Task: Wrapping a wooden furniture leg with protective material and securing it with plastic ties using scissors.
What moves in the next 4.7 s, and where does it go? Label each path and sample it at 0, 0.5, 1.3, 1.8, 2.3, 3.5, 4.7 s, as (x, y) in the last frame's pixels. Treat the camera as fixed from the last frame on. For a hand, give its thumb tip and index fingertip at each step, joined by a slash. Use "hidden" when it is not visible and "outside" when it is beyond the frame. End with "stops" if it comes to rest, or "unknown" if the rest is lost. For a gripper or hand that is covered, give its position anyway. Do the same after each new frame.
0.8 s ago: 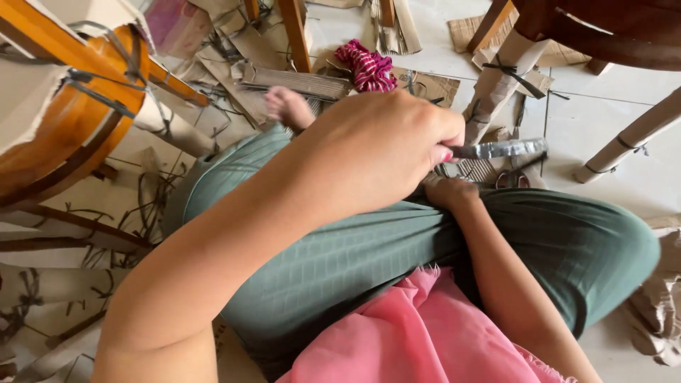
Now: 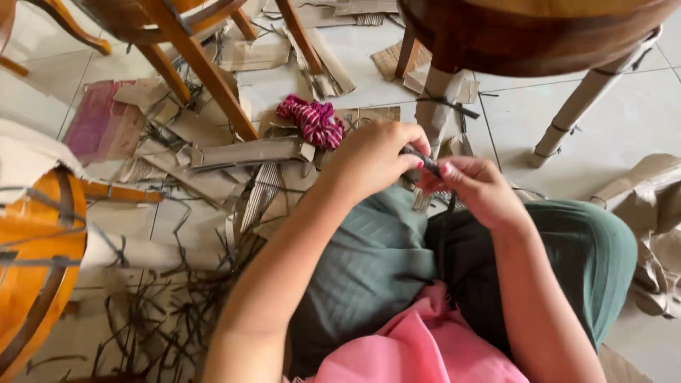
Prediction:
dark plastic tie strip: (431, 167) (426, 165) (423, 155) (424, 158) (418, 154) (417, 150) (423, 172)
left hand: (419, 166)/(423, 158) (424, 138)/(424, 131) (425, 124)/(421, 123) (423, 130)/(419, 131) (421, 130)/(416, 134) (391, 125)/(401, 124) (417, 159)/(421, 162)
right hand: (436, 165)/(422, 166) (429, 146)/(421, 156) (424, 148)/(416, 165) (421, 151)/(416, 167) (434, 134)/(428, 139) (435, 150)/(434, 153) (424, 180)/(428, 184)

